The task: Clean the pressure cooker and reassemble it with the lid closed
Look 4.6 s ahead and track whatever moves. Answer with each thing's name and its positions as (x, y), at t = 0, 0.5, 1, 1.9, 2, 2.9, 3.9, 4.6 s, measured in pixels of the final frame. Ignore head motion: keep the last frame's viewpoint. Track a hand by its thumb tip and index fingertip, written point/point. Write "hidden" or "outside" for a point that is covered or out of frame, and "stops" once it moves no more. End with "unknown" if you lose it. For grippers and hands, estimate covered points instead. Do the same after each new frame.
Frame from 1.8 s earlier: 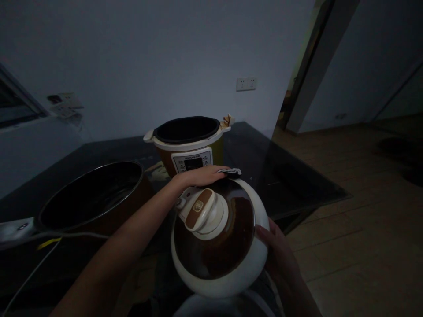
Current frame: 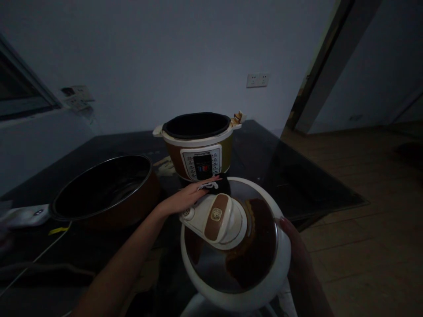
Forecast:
black cloth with gray edge: (217, 185) (198, 178) (193, 180) (210, 188) (215, 198) (198, 195) (256, 243) (213, 185)
left hand: (211, 188)/(220, 181) (200, 182)/(201, 193) (196, 185)/(197, 195) (206, 202)/(213, 181) (207, 210)/(222, 195) (200, 199)/(207, 180) (259, 270)/(259, 228) (206, 195)/(213, 176)
right hand: (275, 217)/(267, 216) (278, 223)/(270, 223) (277, 223)/(273, 226) (279, 234)/(266, 227) (278, 232)/(266, 223) unknown

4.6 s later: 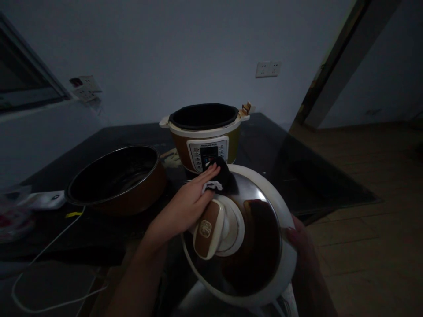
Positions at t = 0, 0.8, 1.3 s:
black cloth with gray edge: (219, 177) (269, 237) (256, 242)
left hand: (213, 186)/(220, 167) (263, 255)/(270, 223) (248, 259)/(257, 228)
right hand: (281, 227)/(267, 213) (280, 217)/(273, 212) (278, 212)/(269, 213)

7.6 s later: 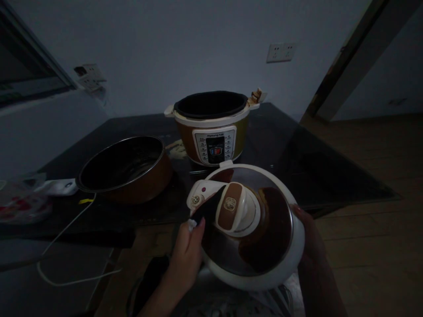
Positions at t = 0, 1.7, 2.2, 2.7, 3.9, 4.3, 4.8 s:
black cloth with gray edge: (205, 214) (235, 217) (185, 217) (201, 200) hidden (235, 214) (238, 186)
left hand: (197, 219)/(202, 230) (245, 253)/(261, 230) (181, 214)/(187, 205) (197, 208)/(203, 189) unknown

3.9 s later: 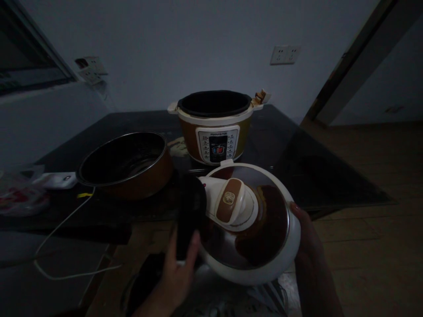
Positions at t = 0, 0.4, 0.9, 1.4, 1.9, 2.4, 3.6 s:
black cloth with gray edge: hidden (237, 212) (240, 184) (233, 214) (185, 212) (207, 199) hidden

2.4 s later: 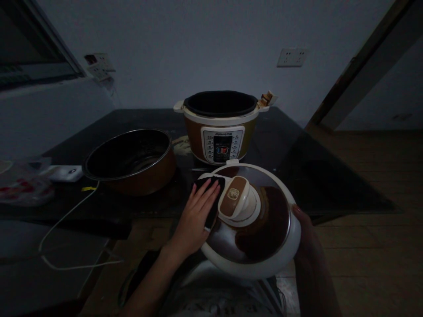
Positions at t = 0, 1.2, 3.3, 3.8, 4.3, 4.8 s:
brown and white pressure cooker lid: (247, 220) (245, 222) (341, 174) (327, 192) (317, 171) (307, 161)
black cloth with gray edge: (210, 199) hidden (184, 188) stops
right hand: (287, 205)/(279, 206) (286, 207)/(279, 208) (356, 217)/(344, 208) (308, 224)/(303, 224) (303, 193)/(298, 190) (307, 183)/(298, 175)

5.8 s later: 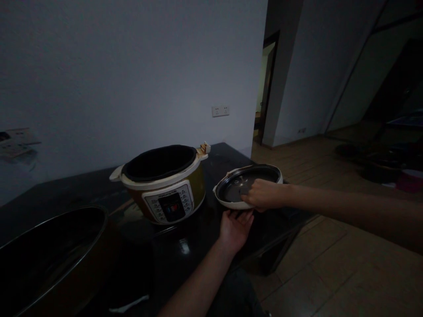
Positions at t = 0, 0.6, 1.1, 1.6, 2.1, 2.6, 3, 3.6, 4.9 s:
black cloth with gray edge: (130, 279) (130, 279) (130, 279) (130, 279) (130, 279) (130, 279) (130, 279) (134, 273) (199, 206)
left hand: (232, 208)/(240, 204) (214, 260)/(226, 250) (193, 295)/(201, 281) (192, 300)/(201, 288) (193, 304)/(201, 294) (192, 309)/(202, 299) (141, 285)/(146, 269) (132, 284)/(139, 262) (180, 212)/(192, 200)
right hand: (255, 206)/(248, 200) (260, 200)/(248, 193) (260, 201)/(245, 193) (265, 195)/(250, 191) (267, 198)/(252, 192) (262, 198)/(252, 190) (258, 204)/(252, 193) (190, 272)/(183, 272) (201, 208)/(201, 200)

